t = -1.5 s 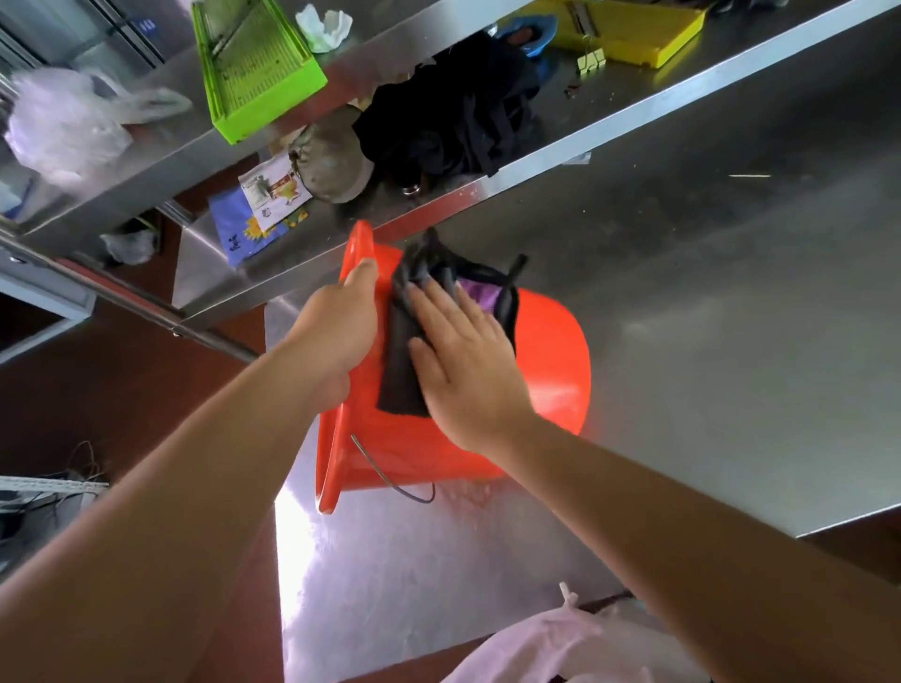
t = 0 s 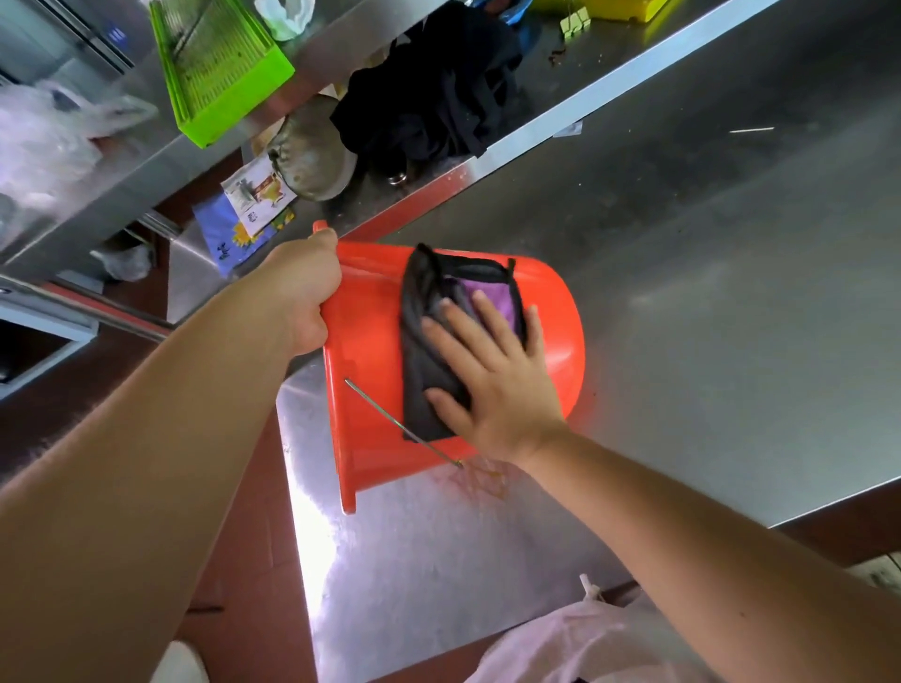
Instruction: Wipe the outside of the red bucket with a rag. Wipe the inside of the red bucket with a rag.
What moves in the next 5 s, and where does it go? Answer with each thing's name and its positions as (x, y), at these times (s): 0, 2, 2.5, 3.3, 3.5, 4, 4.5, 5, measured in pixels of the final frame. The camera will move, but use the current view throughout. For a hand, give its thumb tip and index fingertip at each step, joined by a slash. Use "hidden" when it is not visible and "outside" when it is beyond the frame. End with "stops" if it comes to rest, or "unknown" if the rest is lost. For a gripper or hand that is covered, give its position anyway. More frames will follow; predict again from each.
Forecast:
red plastic bucket with wire handle: (443, 360) (455, 415) (449, 424) (464, 422) (467, 419) (476, 413) (478, 415) (456, 443)
dark gray and purple rag: (450, 335) (751, 292) (708, 245) (325, 356) (331, 361) (492, 276) (527, 285) (381, 311)
left hand: (337, 223)/(351, 258) (445, 553)/(415, 535) (427, 596)/(412, 549) (293, 411)/(312, 429) (297, 390)/(319, 426) (296, 395)/(319, 428) (301, 420)/(316, 442) (316, 360)/(300, 385)
right hand: (435, 385)/(433, 320) (736, 283)/(673, 261) (763, 211)/(722, 205) (333, 354)/(309, 330) (343, 368)/(314, 337) (468, 272)/(498, 243) (508, 274)/(532, 244) (387, 320)/(390, 285)

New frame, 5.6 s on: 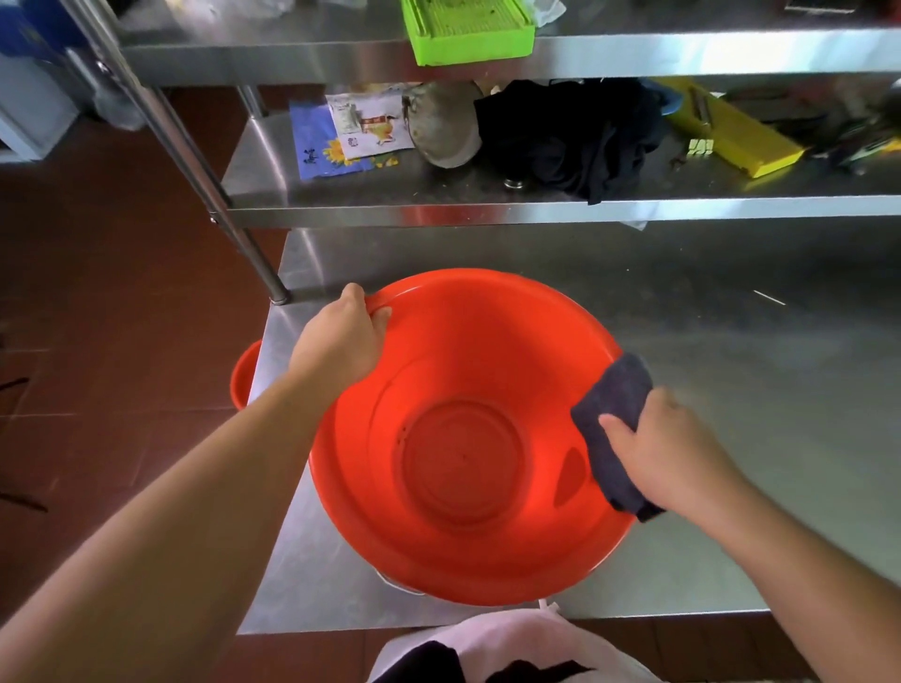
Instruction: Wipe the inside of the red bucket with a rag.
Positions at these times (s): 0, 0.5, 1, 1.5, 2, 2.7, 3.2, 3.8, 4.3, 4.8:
red plastic bucket with wire handle: (476, 437) (514, 434) (553, 452) (549, 447) (534, 427) (506, 444) (499, 440) (503, 413) (499, 408) (506, 399)
dark gray and purple rag: (618, 432) (593, 327) (510, 294) (653, 366) (641, 361) (628, 392) (647, 475) (639, 392) (672, 374) (556, 510)
left hand: (383, 302)/(357, 319) (377, 302)/(352, 325) (436, 293)/(438, 327) (431, 290)/(419, 335) (394, 309)/(401, 337) (390, 300)/(375, 352) (392, 303)/(376, 350) (366, 323)/(378, 359) (355, 334)/(362, 375) (351, 337)/(371, 382)
right hand: (608, 416)/(646, 418) (579, 319)/(606, 307) (523, 308)/(529, 274) (647, 364)/(689, 356) (641, 352)/(672, 349) (622, 389)/(663, 387) (635, 464)/(672, 477) (636, 385)/(668, 391) (678, 351)/(688, 354) (563, 667)/(541, 624)

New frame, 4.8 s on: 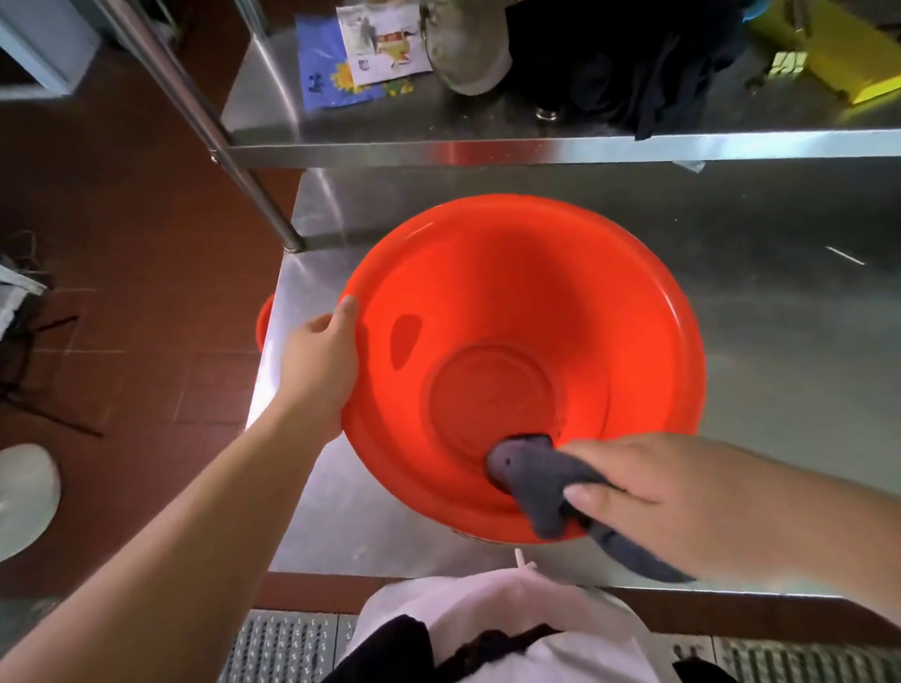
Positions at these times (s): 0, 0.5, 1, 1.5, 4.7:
red plastic bucket with wire handle: (518, 369) (515, 370) (502, 370) (513, 378) (499, 390)
dark gray and purple rag: (563, 496) (451, 497) (553, 516) (483, 494) (488, 513)
left hand: (350, 296)/(370, 345) (346, 300)/(338, 350) (342, 296)/(326, 347) (367, 291)/(352, 339) (347, 320)/(341, 370)
right hand: (552, 667)/(537, 610) (416, 451)/(412, 453) (493, 488)/(510, 507) (449, 471)/(486, 498) (456, 485)/(473, 504)

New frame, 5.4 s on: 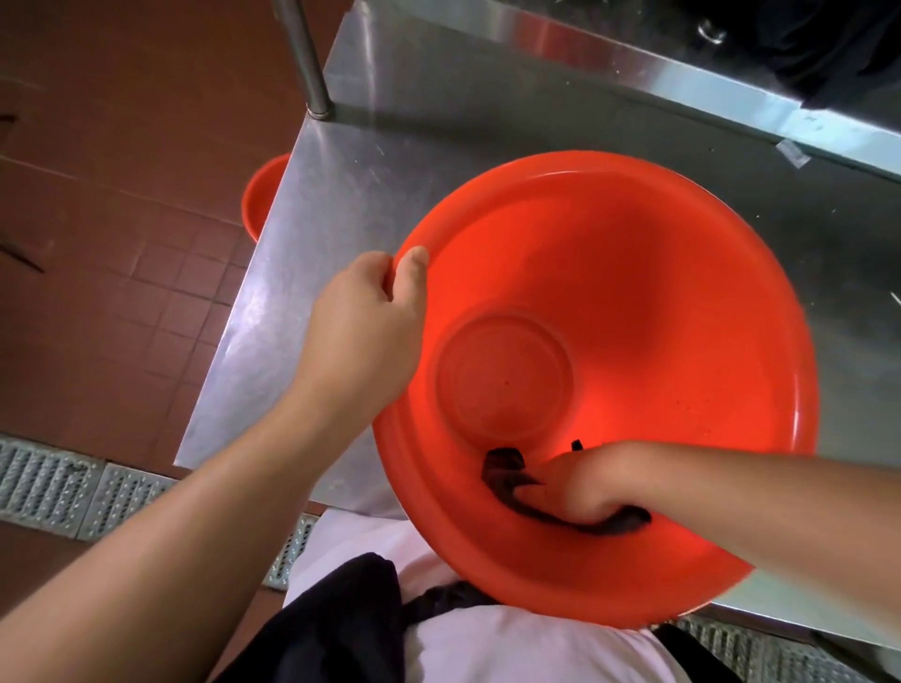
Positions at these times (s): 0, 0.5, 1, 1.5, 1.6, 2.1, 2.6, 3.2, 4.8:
red plastic bucket with wire handle: (590, 387) (581, 378) (596, 383) (594, 362) (577, 366) (574, 381) (588, 377) (594, 370) (585, 381)
dark gray and purple rag: (549, 500) (623, 535) (579, 484) (546, 468) (526, 473) (493, 477) (530, 505) (502, 482) (625, 539)
left hand: (410, 244)/(388, 309) (403, 240)/(385, 306) (417, 241)/(396, 308) (459, 180)/(425, 239) (468, 157)/(421, 215) (402, 200)/(380, 232) (392, 255)/(386, 304) (413, 231)/(413, 188) (523, 179)/(621, 118)
right hand: (520, 487)/(530, 496) (599, 563)/(617, 564) (570, 482)/(605, 506) (521, 452)/(533, 459) (493, 463)/(522, 483) (462, 456)/(496, 479) (485, 483)/(495, 494) (468, 452)/(494, 491) (598, 554)/(607, 562)

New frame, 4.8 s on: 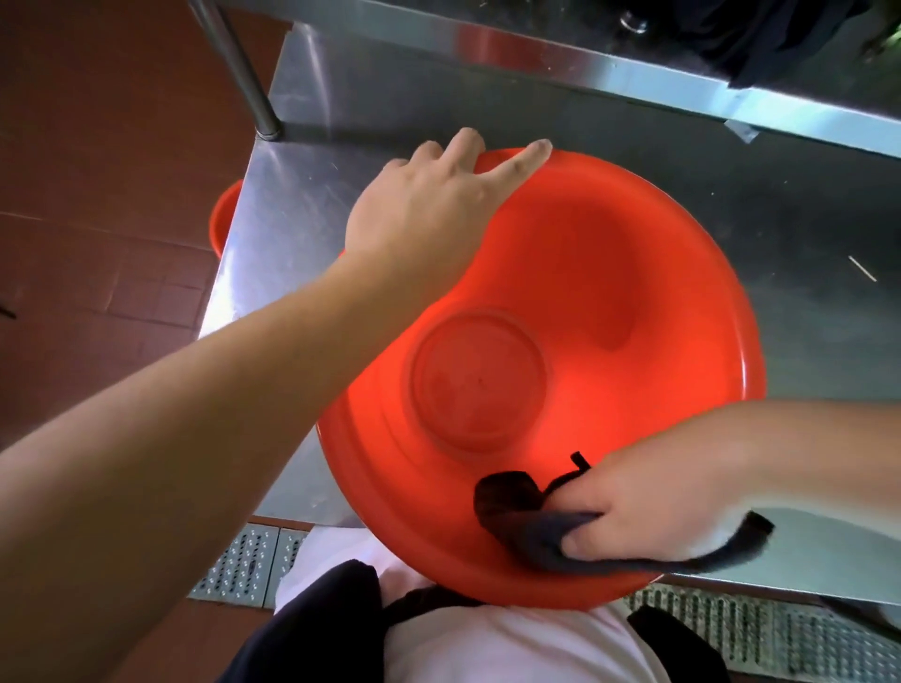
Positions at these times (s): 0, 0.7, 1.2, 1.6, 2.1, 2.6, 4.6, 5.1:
red plastic bucket with wire handle: (538, 377) (538, 380) (541, 378) (547, 382) (585, 391) (545, 380) (543, 397) (542, 402)
dark gray and purple rag: (584, 530) (534, 496) (568, 477) (525, 454) (527, 472) (460, 467) (543, 500) (576, 487)
left hand: (454, 186)/(540, 118) (452, 194)/(536, 123) (457, 196)/(543, 121) (466, 208)/(520, 121) (375, 383)/(352, 275) (381, 234)/(424, 151) (412, 245)/(481, 174) (391, 251)/(473, 173)
right hand: (558, 547)/(571, 554) (517, 496)/(540, 493) (584, 491)/(608, 516) (521, 464)/(538, 464) (504, 455)/(522, 473) (429, 451)/(453, 469) (536, 514)/(534, 501) (586, 500)/(585, 498)

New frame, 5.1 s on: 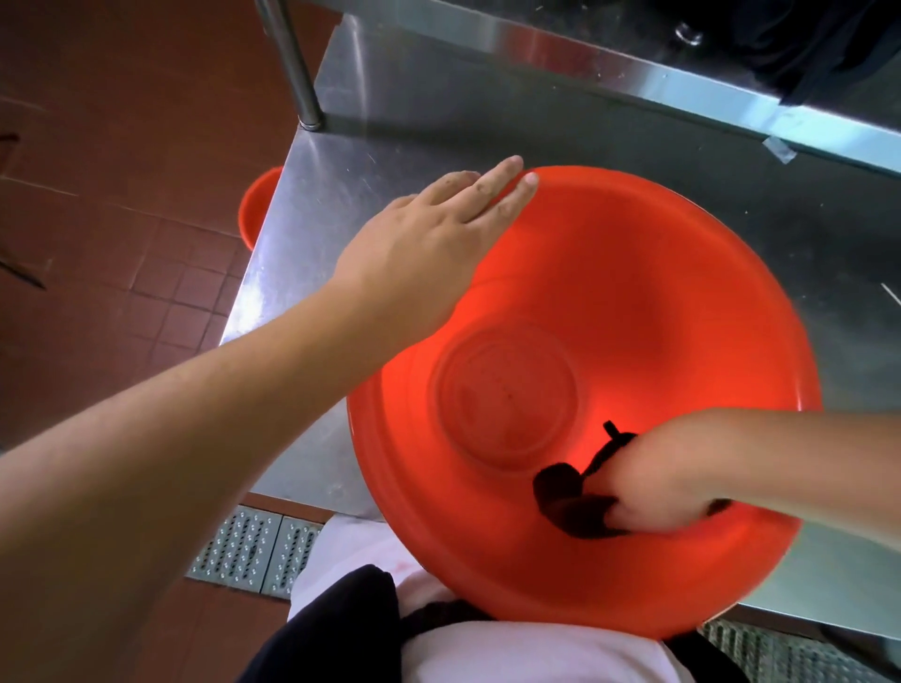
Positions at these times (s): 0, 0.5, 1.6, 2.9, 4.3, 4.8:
red plastic bucket with wire handle: (580, 401) (587, 405) (527, 425) (584, 400) (595, 394) (600, 394)
dark gray and purple rag: (598, 493) (634, 436) (508, 500) (543, 496) (537, 453) (532, 361)
left hand: (442, 240)/(527, 170) (468, 247)/(550, 174) (502, 205)/(616, 180) (442, 233)/(408, 268) (474, 204)/(434, 245) (474, 214)/(435, 243)
right hand: (610, 506)/(606, 504) (662, 467)/(659, 458) (496, 503)/(527, 524) (537, 508)/(543, 502) (531, 425)/(531, 434) (534, 352)/(539, 349)

